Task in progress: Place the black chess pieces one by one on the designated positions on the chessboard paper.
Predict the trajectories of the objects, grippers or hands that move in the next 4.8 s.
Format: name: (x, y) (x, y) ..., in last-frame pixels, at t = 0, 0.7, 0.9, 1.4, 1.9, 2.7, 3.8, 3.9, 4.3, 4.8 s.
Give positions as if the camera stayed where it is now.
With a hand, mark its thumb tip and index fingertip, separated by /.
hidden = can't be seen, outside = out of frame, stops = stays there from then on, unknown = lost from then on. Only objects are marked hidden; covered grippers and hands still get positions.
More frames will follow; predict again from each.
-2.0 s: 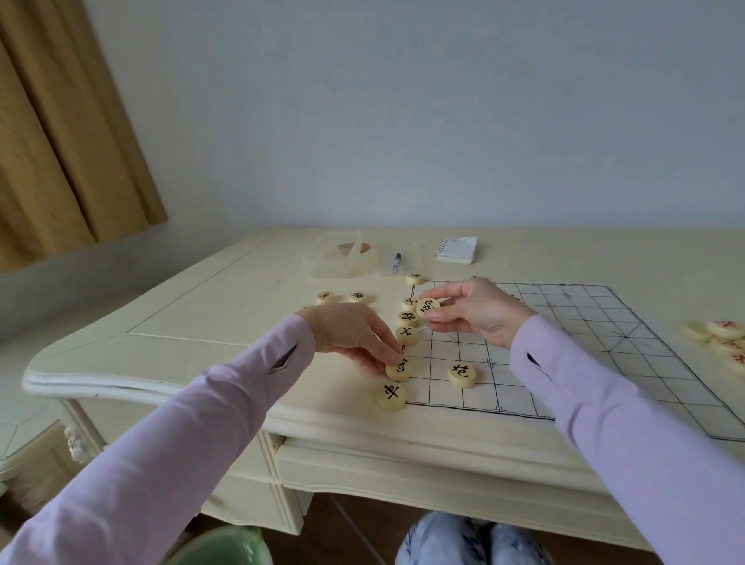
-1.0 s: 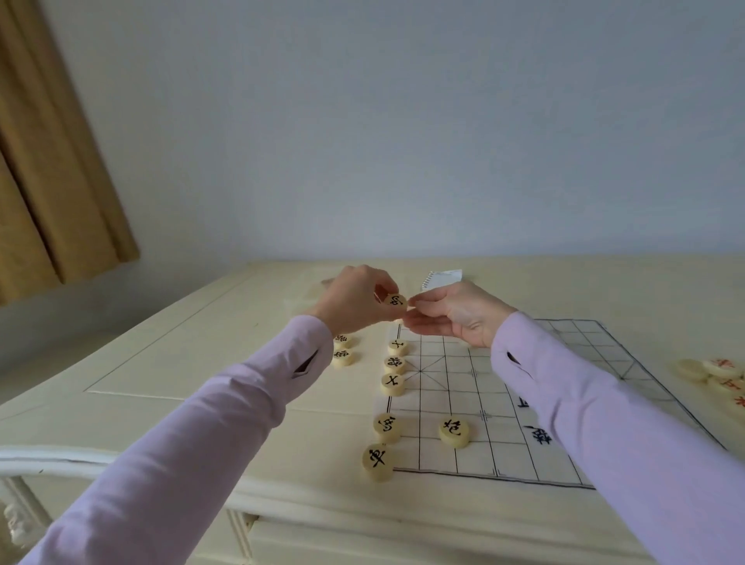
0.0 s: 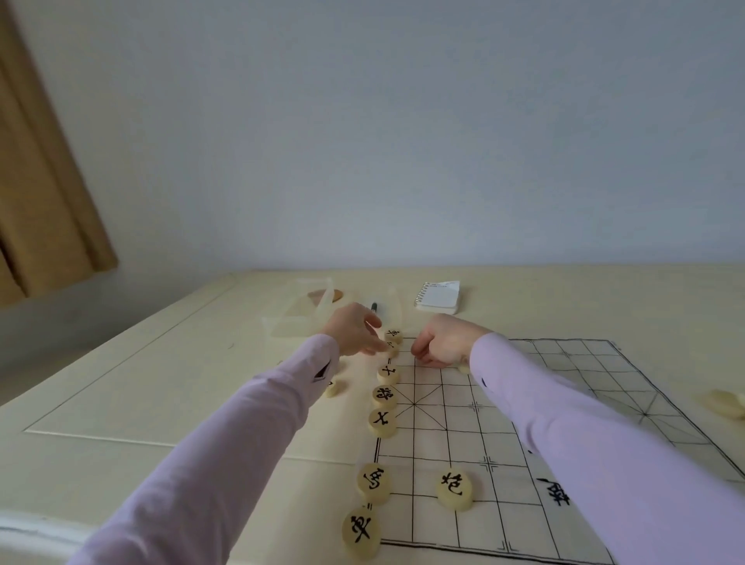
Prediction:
black elephant chess piece: (322, 388) (322, 388) (321, 390) (337, 352) (381, 342) (420, 353) (409, 342) (413, 339) (417, 342) (408, 335)
black elephant chess piece: (326, 366) (326, 366) (326, 366) hidden hidden (358, 346) (386, 348) (386, 351) (386, 361) (387, 362)
left hand: (385, 347)/(376, 328) (336, 380)/(317, 373) (342, 388)/(318, 380) (350, 364)/(343, 340) (337, 364)/(322, 361) (364, 345)/(360, 337) (390, 348)/(381, 342) (392, 350)/(378, 354) (396, 359)/(381, 359) (395, 326)/(399, 312)
right hand: (432, 353)/(411, 356) (361, 358)/(349, 350) (361, 363)/(349, 355) (345, 355)/(339, 352) (387, 349)/(385, 342) (421, 355)/(421, 354) (412, 342)/(405, 357) (416, 340)/(412, 352) (420, 343)/(414, 352) (405, 332)/(409, 340)

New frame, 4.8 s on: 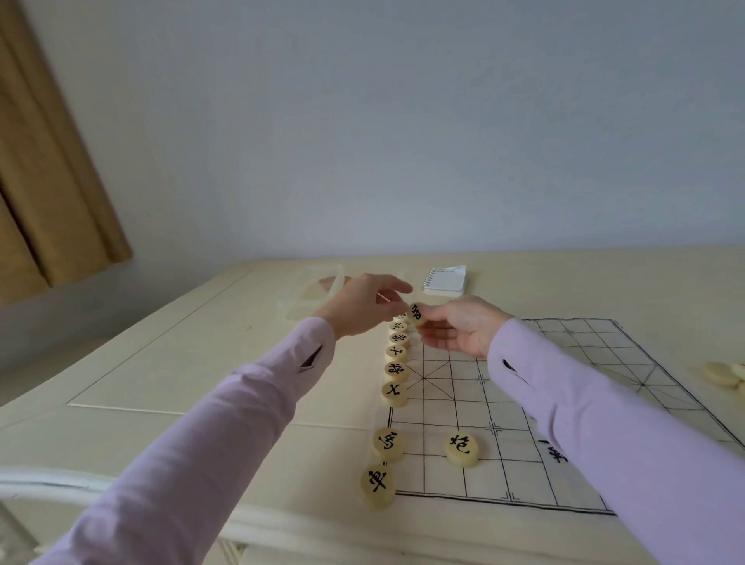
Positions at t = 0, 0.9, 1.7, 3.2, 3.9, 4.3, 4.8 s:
black elephant chess piece: (417, 313) (376, 401) (390, 413) stops
left hand: (405, 305)/(408, 293) (382, 417)/(380, 395) (368, 401)/(373, 400) (352, 476)/(360, 457) (292, 343)/(297, 334) (278, 368)/(268, 351) (263, 390)/(272, 356)
right hand: (414, 312)/(418, 319) (408, 379)/(400, 390) (413, 391)/(409, 395) (407, 434)/(402, 441) (363, 370)/(364, 362) (312, 343)/(306, 322) (311, 350)/(296, 344)

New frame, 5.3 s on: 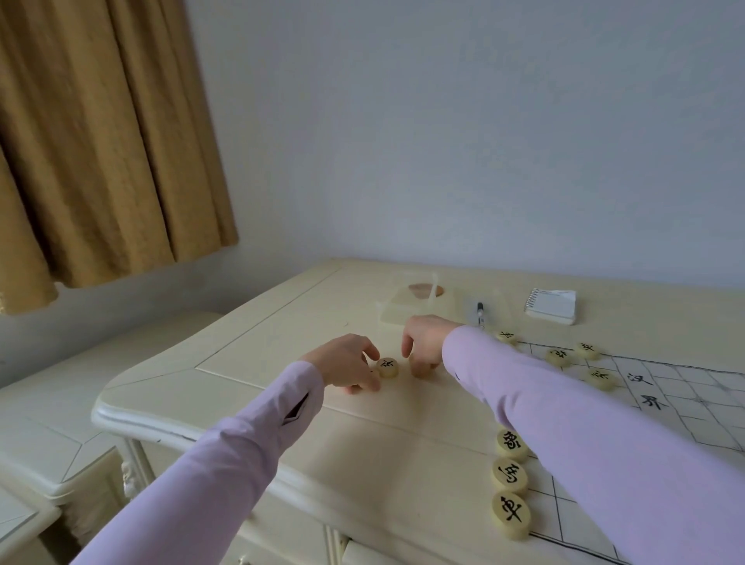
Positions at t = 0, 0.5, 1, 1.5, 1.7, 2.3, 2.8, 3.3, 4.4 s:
black soldier chess piece: (372, 380) (378, 382) (383, 385) (393, 389) (398, 389) (504, 360) (624, 391) (608, 410) hidden
black soldier chess piece: (387, 367) (385, 365) (407, 371) (412, 370) (417, 367) (530, 340) (681, 374) (689, 418) (675, 477)
black soldier chess piece: hidden hidden hidden (434, 365) (448, 354) (557, 347) (704, 389) (703, 429) (696, 425)
left hand: (376, 384)/(377, 359) (395, 378)/(383, 356) (410, 377)/(405, 361) (415, 380)/(415, 362) (420, 372)/(416, 359) (535, 348)/(523, 328) (617, 390)/(600, 376) (620, 428)/(611, 404) (656, 481)/(644, 454)
right hand: (422, 364)/(407, 355) (397, 369)/(377, 349) (420, 383)/(409, 367) (433, 369)/(420, 356) (443, 354)/(431, 350) (517, 333)/(515, 337) (655, 359)/(661, 366) (656, 402)/(665, 409) (681, 409)/(686, 407)

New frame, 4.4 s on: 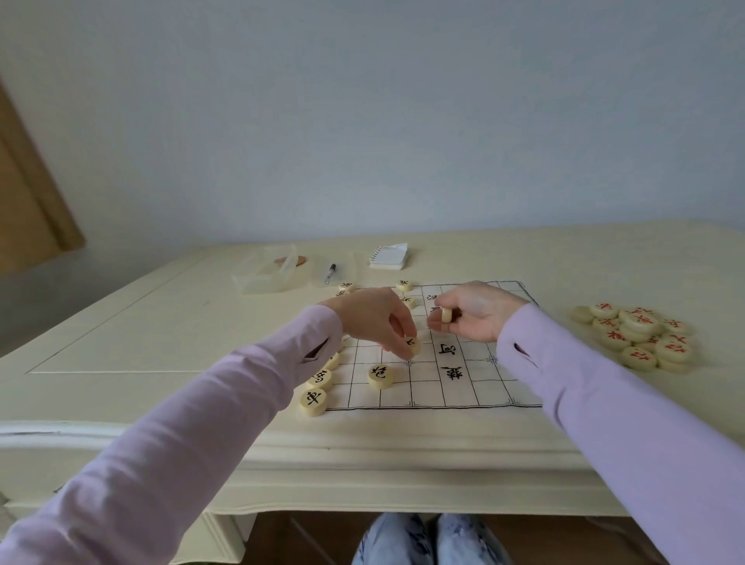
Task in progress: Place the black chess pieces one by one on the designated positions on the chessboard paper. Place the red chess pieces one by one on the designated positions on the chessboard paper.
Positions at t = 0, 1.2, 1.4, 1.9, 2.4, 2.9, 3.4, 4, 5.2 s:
black soldier chess piece: (411, 345) (402, 358) (402, 358) (409, 353) (406, 358) (406, 358) (406, 358) hidden hidden
black soldier chess piece: (446, 315) (414, 394) stops
left hand: (413, 354)/(413, 340) (391, 319)/(396, 315) (390, 319)/(396, 315) (409, 364)/(412, 345) (402, 333)/(400, 315) (386, 301)/(396, 295) (384, 301)/(397, 298) (394, 371)/(399, 356) (547, 331)/(552, 318)
right hand: (437, 307)/(436, 303) (404, 417)/(399, 382) (396, 371)/(405, 362) (428, 333)/(412, 341) (427, 317)/(413, 317) (434, 307)/(421, 305) (430, 307)/(417, 305) (402, 368)/(400, 352) (560, 299)/(564, 291)

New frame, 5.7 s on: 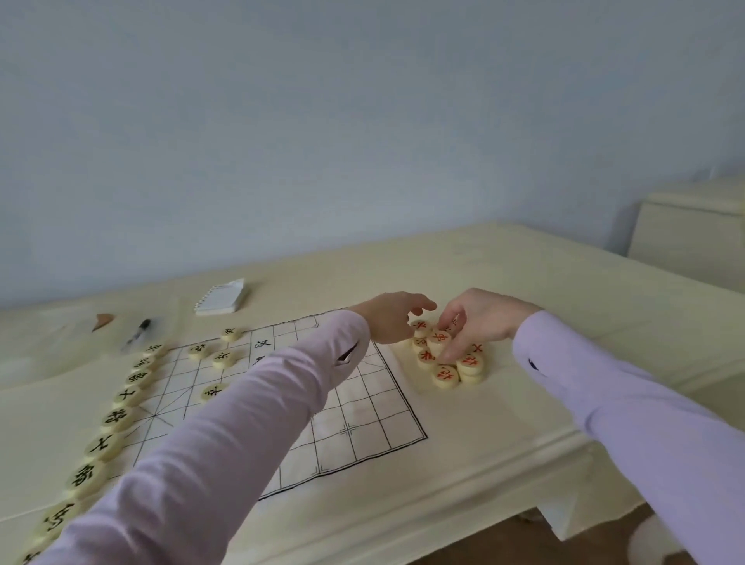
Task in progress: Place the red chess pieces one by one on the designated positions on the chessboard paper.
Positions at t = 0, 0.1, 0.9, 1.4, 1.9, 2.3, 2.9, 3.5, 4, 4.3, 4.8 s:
red-lettered round chess piece: (439, 339) (439, 339) (436, 325) (447, 326) hidden hidden hidden hidden hidden hidden hidden
red cannon chess piece: (470, 362) (470, 362) (470, 362) (470, 362) (470, 362) (470, 362) (470, 362) (470, 362) (454, 328) (471, 346) (471, 346)
left hand: (412, 327)/(433, 303) (419, 331)/(435, 312) (437, 328)/(446, 320) (446, 332)/(450, 317) (442, 340)/(466, 333) (460, 329)/(468, 325) (431, 311)/(431, 306) (461, 354)/(473, 339) (465, 334)/(468, 318) (441, 320)/(448, 310) (459, 362)/(470, 344)
right hand: (438, 362)/(433, 332) (446, 359)/(439, 339) (450, 341)/(456, 324) (463, 340)/(454, 333) (476, 330)/(457, 323) (480, 330)/(460, 317) (465, 327)/(459, 315) (463, 321)/(455, 317) (470, 306)/(465, 324) (461, 324)/(459, 318) (466, 323)/(460, 319)

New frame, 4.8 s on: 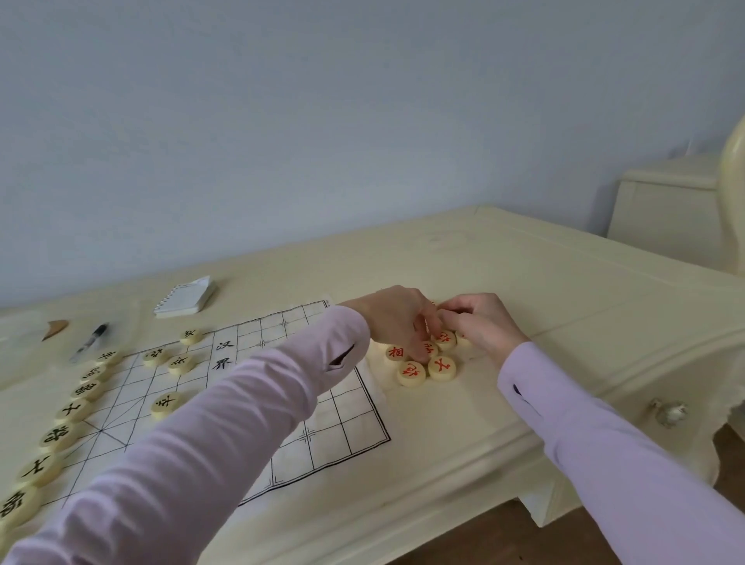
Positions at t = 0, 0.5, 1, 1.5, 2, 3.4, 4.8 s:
red general chess piece: (427, 350) (346, 306) (347, 335) (348, 345) stops
red horse chess piece: (380, 321) (380, 321) (380, 321) (380, 321) (407, 305) (428, 303) (428, 303)
red-lettered round chess piece: (464, 336) (464, 336) (464, 336) (464, 336) (464, 336) (462, 334) (463, 311)
left hand: (428, 355)/(440, 336) (354, 315)/(350, 304) (348, 344)/(353, 330) (360, 309)/(361, 297) (415, 312)/(416, 297) (361, 286)/(385, 288) (437, 357)/(433, 348)
right hand: (437, 313)/(431, 310) (438, 300)/(433, 299) (432, 305)/(431, 304) (443, 312)/(428, 302) (470, 319)/(440, 295) (445, 353)/(446, 319) (452, 306)/(455, 305)

